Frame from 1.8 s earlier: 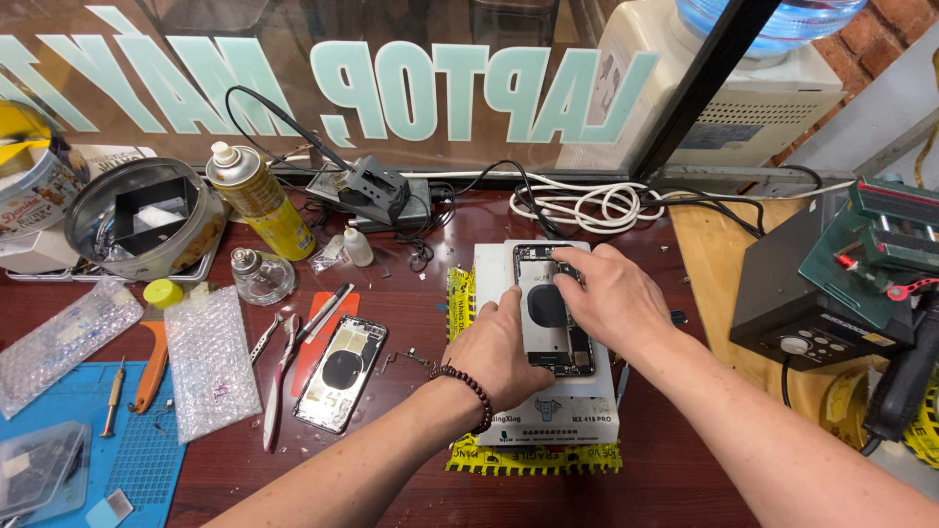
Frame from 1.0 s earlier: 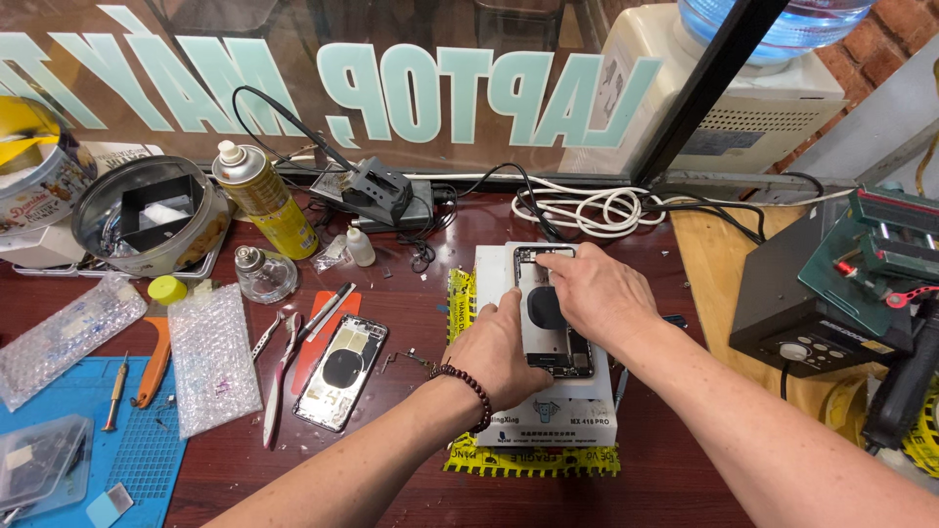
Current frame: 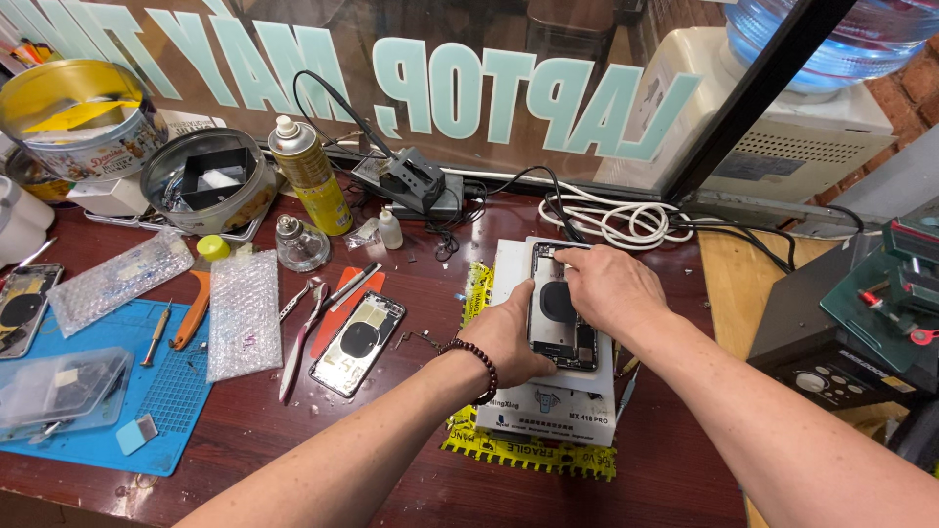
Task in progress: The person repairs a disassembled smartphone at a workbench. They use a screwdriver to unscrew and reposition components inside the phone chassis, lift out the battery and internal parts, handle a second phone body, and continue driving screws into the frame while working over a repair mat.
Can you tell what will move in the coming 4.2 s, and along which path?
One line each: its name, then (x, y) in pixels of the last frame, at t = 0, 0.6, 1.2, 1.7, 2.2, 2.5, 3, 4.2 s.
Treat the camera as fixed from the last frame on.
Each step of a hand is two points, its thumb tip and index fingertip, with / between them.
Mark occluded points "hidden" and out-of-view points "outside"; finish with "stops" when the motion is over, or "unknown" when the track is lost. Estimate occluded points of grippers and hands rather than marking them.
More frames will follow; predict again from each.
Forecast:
small white phone housing with black coil: (358, 343) (358, 343) (358, 343) (363, 350) (376, 364) (377, 362) (367, 363) (367, 363)
left hand: (551, 375)/(522, 279) (551, 375)/(523, 279) (537, 375)/(507, 297) (342, 339)/(339, 332) (354, 360)/(353, 354) (346, 387)/(344, 381) (342, 412)/(339, 409) (249, 333)/(246, 334)
right hand: (570, 269)/(559, 259) (572, 268)/(560, 257) (570, 275)/(566, 251) (619, 289)/(621, 281) (484, 346)/(480, 337) (429, 406)/(428, 388) (436, 421)/(434, 404) (353, 382)/(357, 374)

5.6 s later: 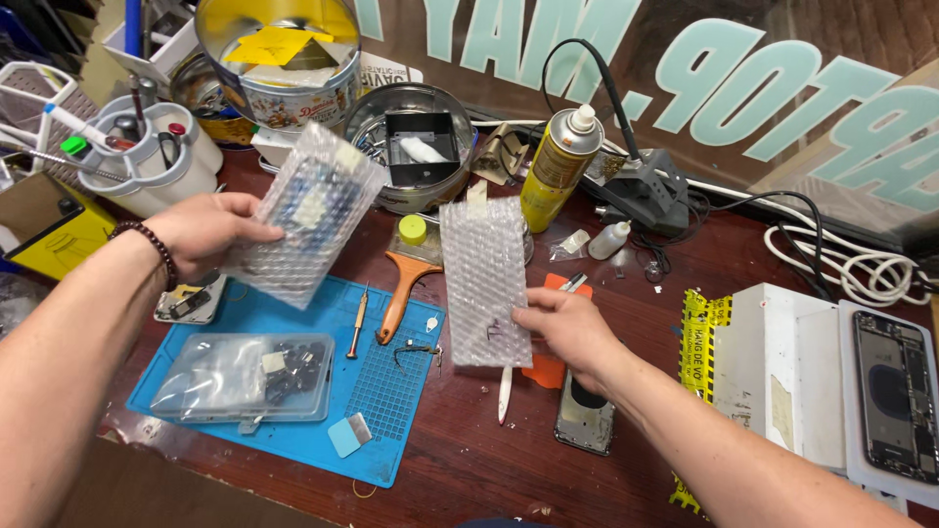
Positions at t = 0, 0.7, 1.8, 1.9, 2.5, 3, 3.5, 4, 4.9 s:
bubble wrap pouch with blue parts: (305, 216) (284, 244) (309, 249) stops
clear plastic parts box: (244, 377) (244, 377) (244, 377) (244, 377) (261, 377) (256, 398) (253, 408) (292, 314) (283, 321)
large silver iPhone housing: (192, 290) (192, 290) (192, 290) (192, 290) (192, 290) (192, 290) (192, 290) (192, 290) (209, 267)
left hand: (283, 232)/(284, 228) (268, 250)/(283, 245) (509, 362)/(494, 352) (505, 349)/(489, 339) (271, 439)/(305, 320) (295, 426)/(292, 318) (288, 425)/(287, 314) (338, 304)/(280, 227) (235, 296)/(167, 271)
right hand: (514, 313)/(504, 302) (504, 280)/(493, 281) (606, 413)/(612, 424) (601, 398)/(604, 408) (523, 356)/(526, 360) (518, 362)/(519, 370) (518, 368)/(516, 374) (529, 372)/(527, 378) (528, 362)/(523, 363)

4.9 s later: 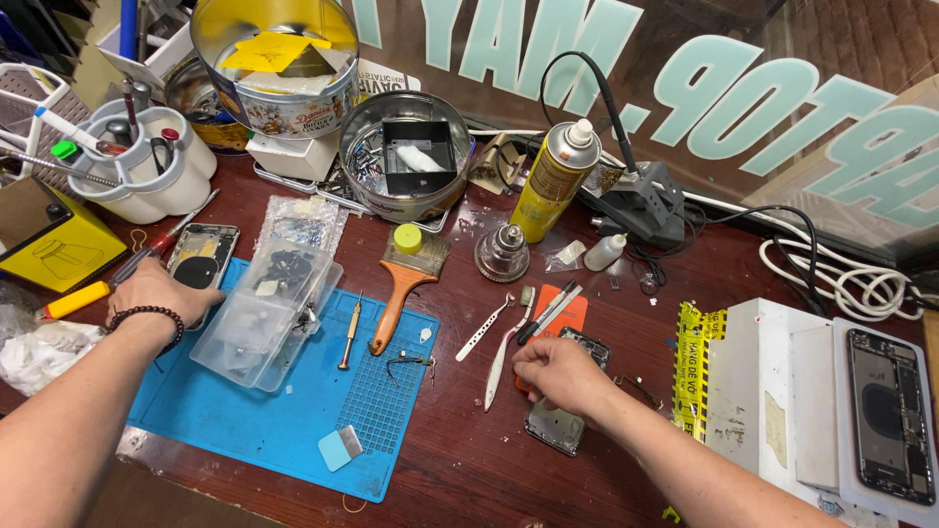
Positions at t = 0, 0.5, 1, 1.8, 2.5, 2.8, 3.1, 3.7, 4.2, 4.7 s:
large silver iPhone housing: (197, 270) (281, 253) (652, 375) (714, 398) (748, 404) (749, 406) (742, 421) (729, 438) (742, 446) (786, 450)
left hand: (223, 299)/(154, 273) (300, 287)/(242, 231) (626, 407)/(607, 263) (668, 328)/(678, 291) (682, 320)/(706, 275) (695, 405)/(724, 303) (756, 413)/(700, 272) (647, 326)/(672, 340) (683, 370)/(707, 383) (716, 367)/(737, 380)
right hand: (517, 368)/(511, 370) (467, 319)/(455, 319) (635, 338)/(604, 333) (777, 349)/(697, 349) (736, 356)/(679, 353) (731, 353)/(688, 350) (727, 358)/(702, 361) (763, 377)/(715, 367) (792, 398)/(742, 382) (833, 398)/(779, 382)

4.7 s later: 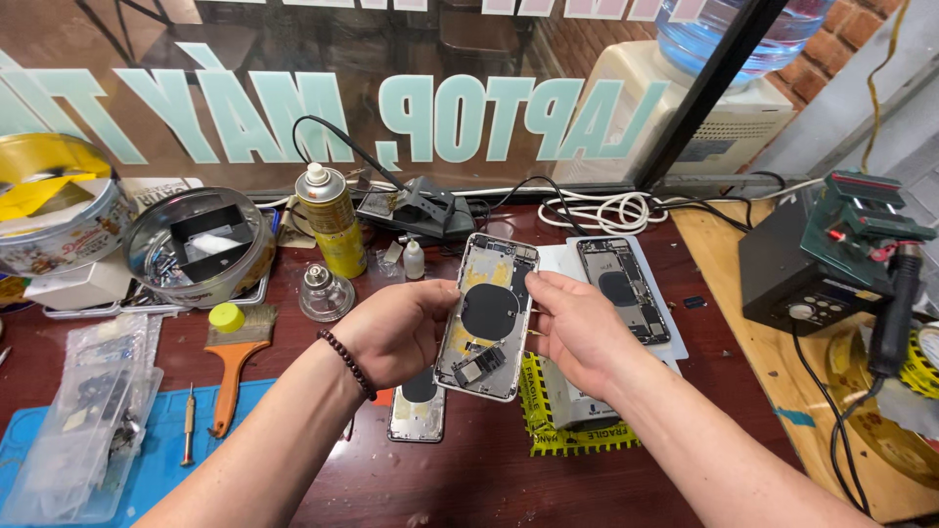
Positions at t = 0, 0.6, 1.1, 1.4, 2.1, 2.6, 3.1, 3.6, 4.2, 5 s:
large silver iPhone housing: (487, 315) (594, 299) (591, 306) (600, 299) (620, 293) (603, 315) (561, 328) (576, 314) (568, 281) (516, 214)
brass screwdriver with purple band: hidden (628, 313) (628, 313) (624, 309) (670, 231) (672, 176) (629, 205) (605, 246) (615, 244) (579, 245)
left hand: (457, 288)/(477, 291) (481, 282)/(508, 274) (459, 283)/(489, 279) (465, 278)/(495, 275) (490, 262)/(519, 266) (501, 271)/(531, 280) (491, 283)/(528, 295) (515, 262)/(556, 272) (505, 250)/(548, 251) (515, 215)/(527, 209)
right hand: (531, 274)/(505, 280) (669, 267)/(668, 272) (632, 349)/(645, 348) (615, 319)/(622, 320) (663, 243)/(663, 243) (665, 159)/(654, 164) (600, 176)/(586, 181) (571, 241)/(580, 249) (581, 223)/(587, 229) (554, 219)/(553, 226)

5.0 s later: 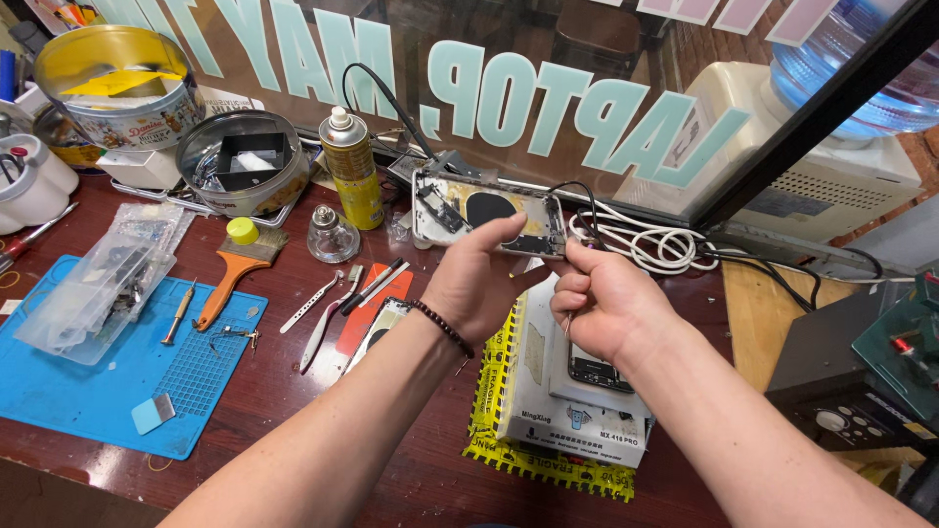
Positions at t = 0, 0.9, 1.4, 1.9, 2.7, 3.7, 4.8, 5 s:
large silver iPhone housing: (489, 214) (497, 232) (570, 268) (304, 330) (265, 355) (272, 367) stops
brass screwdriver with purple band: (578, 271) (762, 318) (725, 368) (682, 303) (719, 361) (636, 427) (644, 429) (689, 411)
left hand: (519, 219)/(539, 216) (487, 203)/(525, 208) (522, 217)/(563, 232) (302, 290)/(302, 307) (281, 336)/(224, 338) (533, 366)/(532, 370) (555, 370)/(548, 373) (546, 350)/(533, 356)
right hand: (572, 236)/(568, 243) (756, 275)/(747, 279) (714, 329)/(708, 334) (663, 269)/(661, 277) (682, 350)/(681, 354) (611, 433)/(620, 412) (624, 430)/(634, 424) (665, 417)/(673, 407)

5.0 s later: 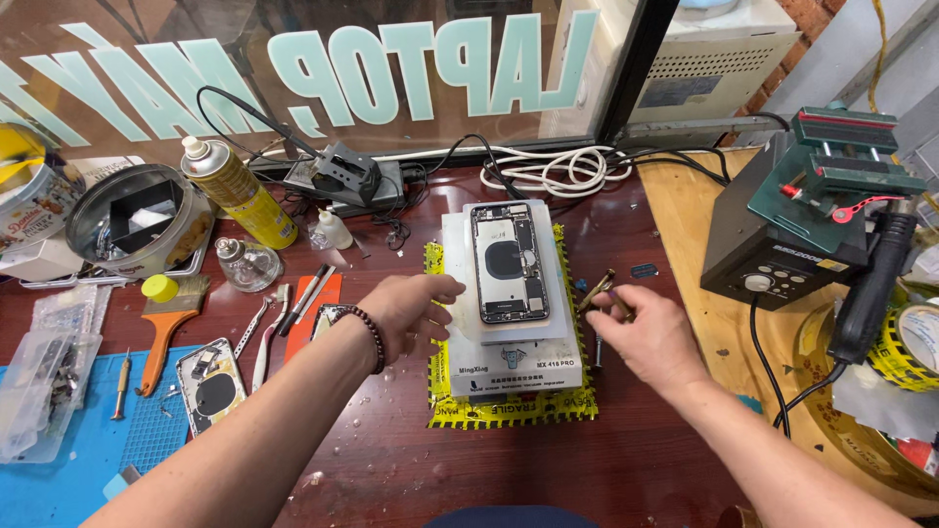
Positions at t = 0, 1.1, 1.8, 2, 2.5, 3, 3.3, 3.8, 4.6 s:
brass screwdriver with purple band: (612, 304) (535, 229) (535, 224) (536, 225) (544, 222) (543, 227) (542, 227) (520, 254) (509, 201)
tiny dark phone component: hidden (492, 239) (494, 237) (495, 240) (501, 243) (502, 248) (499, 249) (486, 256) (489, 215)
left hand: (459, 292)/(453, 302) (478, 247)/(481, 235) (486, 241)/(508, 228) (479, 234)/(497, 243) (488, 243)/(493, 239) (489, 250)/(487, 237) (485, 253)/(485, 244) (479, 257)/(474, 247) (484, 216)/(482, 215)
right hand: (589, 316)/(597, 305) (505, 241)/(497, 231) (511, 234)/(503, 230) (510, 234)/(502, 231) (516, 238)/(509, 211) (511, 242)/(508, 215) (509, 241)/(509, 220) (495, 258)/(500, 246) (495, 215)/(500, 208)

